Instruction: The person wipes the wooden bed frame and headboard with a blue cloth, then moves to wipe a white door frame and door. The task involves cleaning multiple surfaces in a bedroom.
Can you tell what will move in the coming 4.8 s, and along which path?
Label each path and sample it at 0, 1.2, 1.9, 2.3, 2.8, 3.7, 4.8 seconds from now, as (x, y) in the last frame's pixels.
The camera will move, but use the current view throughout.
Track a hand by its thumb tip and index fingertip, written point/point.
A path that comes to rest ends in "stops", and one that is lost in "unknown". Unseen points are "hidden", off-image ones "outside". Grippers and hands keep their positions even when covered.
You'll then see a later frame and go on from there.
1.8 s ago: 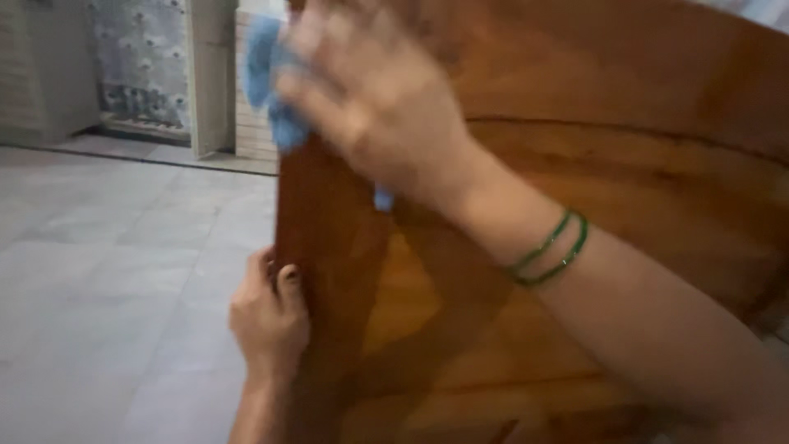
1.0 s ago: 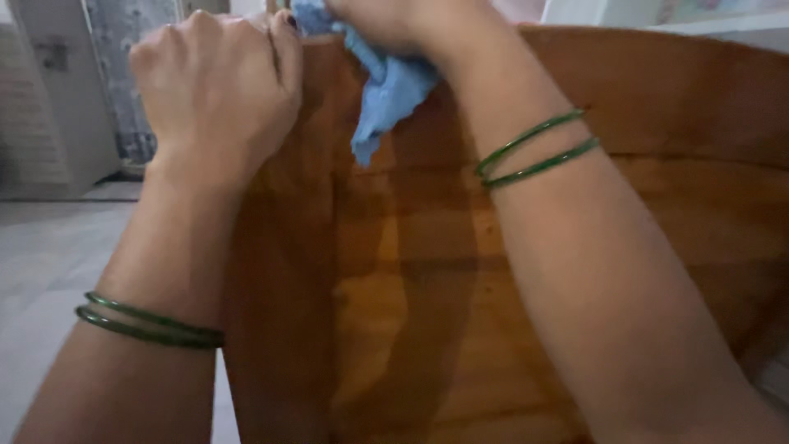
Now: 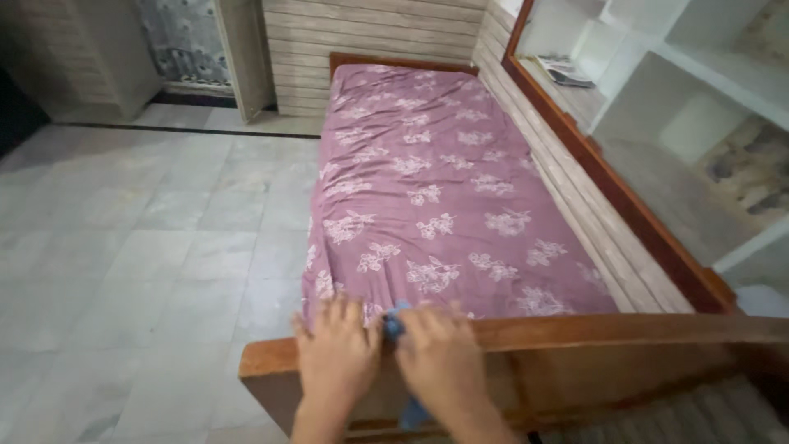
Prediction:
blue cloth: (397, 333) (554, 324) (620, 339) outside outside outside outside
left hand: (379, 316)/(353, 294) (520, 386)/(507, 335) (514, 419)/(564, 375) outside outside outside outside
right hand: (403, 340)/(403, 315) (557, 331)/(567, 320) (607, 351)/(634, 338) outside outside outside outside

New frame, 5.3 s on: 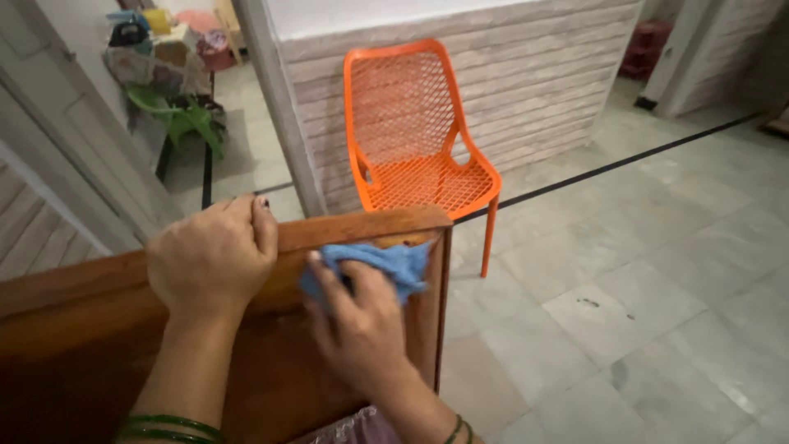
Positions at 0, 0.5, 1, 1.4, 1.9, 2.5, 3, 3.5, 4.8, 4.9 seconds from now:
blue cloth: (370, 269) (376, 263) (359, 239) (450, 244) (418, 225) (407, 230) (353, 233) (394, 225) (84, 273) (17, 288)
left hand: (259, 203)/(251, 219) (267, 202)/(255, 223) (262, 201)/(253, 221) (271, 206)/(263, 224) (276, 207)/(270, 217) (273, 199)/(264, 219) (270, 201)/(264, 217) (267, 204)/(263, 209) outside outside
right hand: (314, 302)/(316, 256) (333, 296)/(340, 262) (332, 283)/(338, 236) (443, 274)/(445, 247) (404, 245)/(405, 220) (396, 246)/(397, 216) (322, 253)/(313, 218) (371, 247)/(397, 213) (99, 300)/(65, 267) (12, 319)/outside

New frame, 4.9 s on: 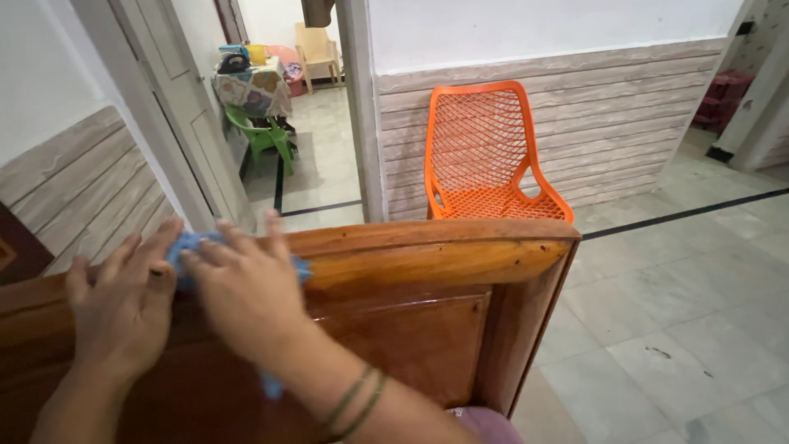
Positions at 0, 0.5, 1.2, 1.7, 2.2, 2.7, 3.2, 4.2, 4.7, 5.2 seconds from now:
blue cloth: (210, 257) (420, 259) (195, 269) (417, 245) (191, 264) (504, 260) (517, 345) (502, 360) (435, 364) (498, 327)
left hand: (173, 267)/(175, 228) (170, 278)/(183, 236) (130, 263)/(148, 227) (124, 267)/(137, 225) (115, 267)/(128, 224) (97, 271)/(91, 241) (490, 347)/(467, 306) outside/(247, 398) (218, 427)/(225, 379) (300, 378)/(311, 353)
right hand: (206, 280)/(189, 254) (429, 285)/(405, 252) (210, 312)/(182, 271) (413, 268)/(403, 238) (221, 286)/(180, 261) (513, 270)/(506, 245) (553, 283)/(523, 275) (484, 386)/(474, 350) (384, 368)/(374, 343) (480, 355)/(467, 327)

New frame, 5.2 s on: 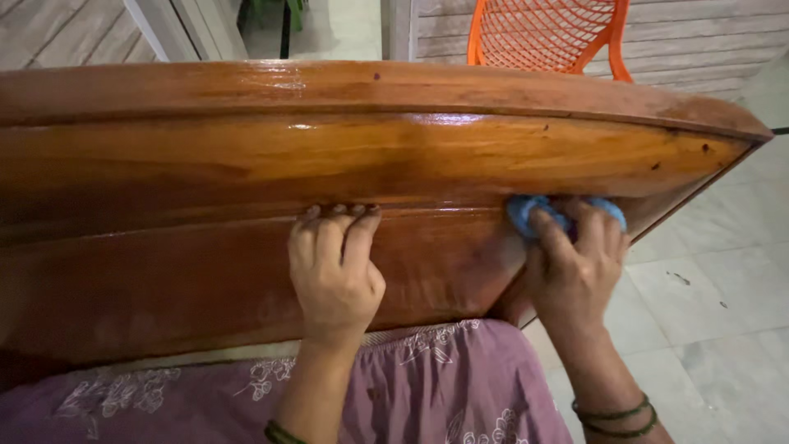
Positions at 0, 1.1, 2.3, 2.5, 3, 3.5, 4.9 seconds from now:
blue cloth: (561, 217) (472, 235) (515, 242) (479, 242) (531, 232) (376, 229) (269, 216)
left hand: (359, 234)/(372, 212) (342, 260)/(360, 235) (385, 246)/(398, 217) (381, 249)/(393, 216) (223, 248)/(234, 217) (224, 238)/(232, 206) (135, 245)/(140, 206)
right hand: (533, 242)/(528, 213) (450, 259)/(441, 228) (471, 245)/(466, 216) (421, 245)/(418, 213) (482, 238)/(471, 208) (304, 239)/(292, 202) (227, 248)/(207, 215)

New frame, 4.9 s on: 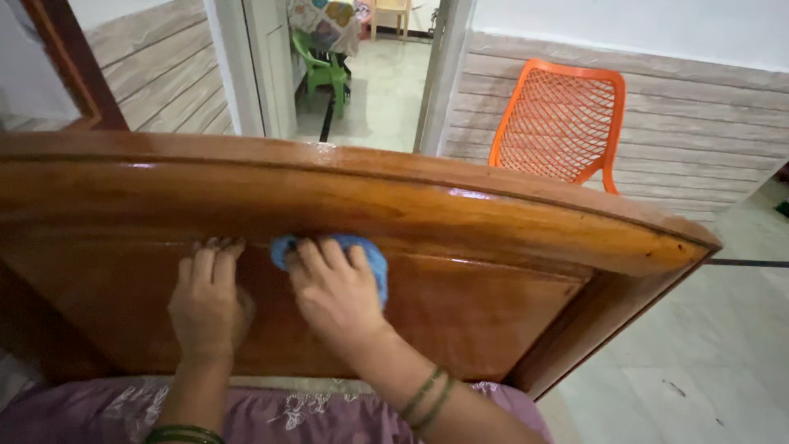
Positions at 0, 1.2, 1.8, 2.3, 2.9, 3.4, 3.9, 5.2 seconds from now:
blue cloth: (339, 259) (233, 265) (285, 261) (194, 243) (185, 270) (165, 231) (137, 248) (193, 344)
left hand: (229, 274)/(240, 242) (117, 310)/(110, 260) (136, 337)/(118, 277) (54, 266)/(2, 199) outside (37, 195)/(33, 119) (29, 207)/(12, 138) (22, 209)/outside
right hand: (303, 282)/(293, 253) (194, 298)/(185, 275) (238, 275)/(222, 241) (136, 268)/(129, 241) (145, 306)/(143, 282) (103, 261)/(104, 234) (60, 276)/(56, 257) (171, 372)/(158, 355)

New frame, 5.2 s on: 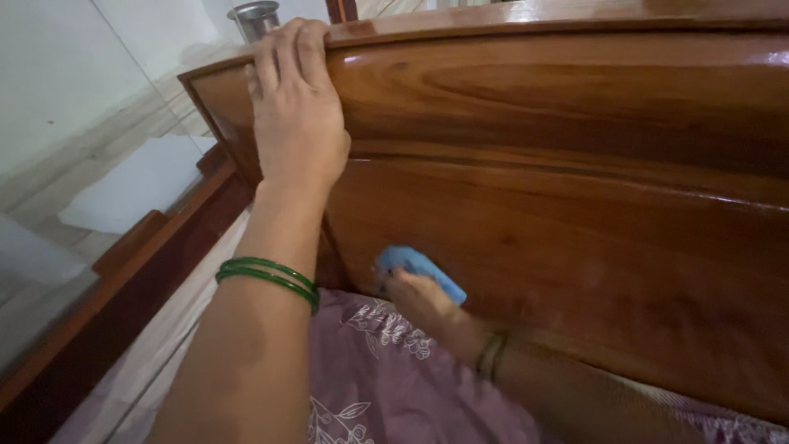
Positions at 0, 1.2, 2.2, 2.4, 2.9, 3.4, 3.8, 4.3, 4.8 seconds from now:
blue cloth: (417, 271) (401, 211) (601, 191) (611, 190) (575, 178) outside outside outside outside
left hand: (321, 107)/(316, 22) (325, 126)/(320, 54) (318, 121)/(312, 48) (317, 117)/(311, 43) (292, 129)/(276, 49) (485, 63)/outside outside outside outside
right hand: (398, 295)/(385, 274) (384, 256)/(380, 230) (552, 241)/(541, 204) (548, 219)/(554, 184) (544, 215)/(533, 178) outside (745, 308)/(717, 270) outside outside

